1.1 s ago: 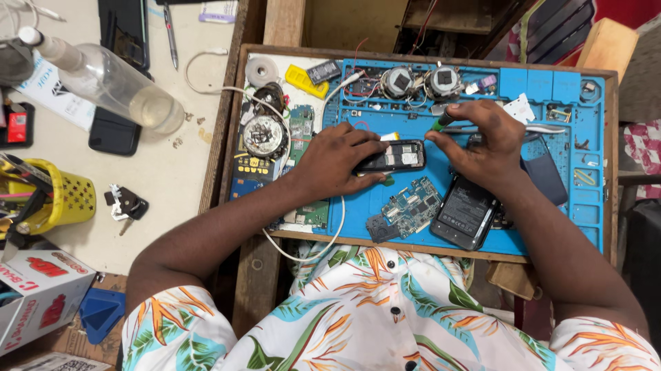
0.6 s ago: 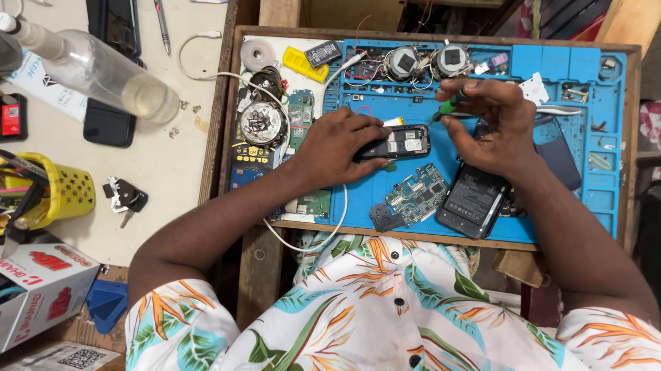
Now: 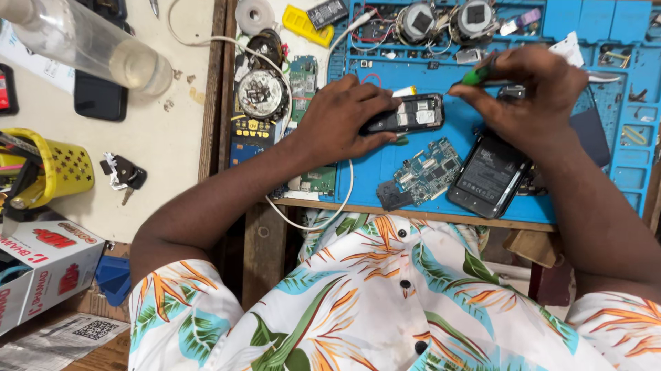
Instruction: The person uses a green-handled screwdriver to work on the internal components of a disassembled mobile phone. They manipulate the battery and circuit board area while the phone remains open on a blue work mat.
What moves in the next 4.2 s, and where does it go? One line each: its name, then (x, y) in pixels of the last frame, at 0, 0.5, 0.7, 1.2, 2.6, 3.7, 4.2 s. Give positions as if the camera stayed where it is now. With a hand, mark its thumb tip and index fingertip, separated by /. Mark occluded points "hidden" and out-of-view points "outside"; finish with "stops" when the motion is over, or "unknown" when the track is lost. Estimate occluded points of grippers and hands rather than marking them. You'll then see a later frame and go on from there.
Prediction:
green-handled screwdriver: (477, 74) (474, 74) (474, 84) (471, 81) outside (540, 25) (615, 105)
right hand: (460, 92)/(501, 57) (459, 98)/(509, 62) (455, 100)/(497, 69) (454, 100)/(496, 73) (566, 15)/outside (531, 49)/(562, 1) (543, 147)/(583, 122)

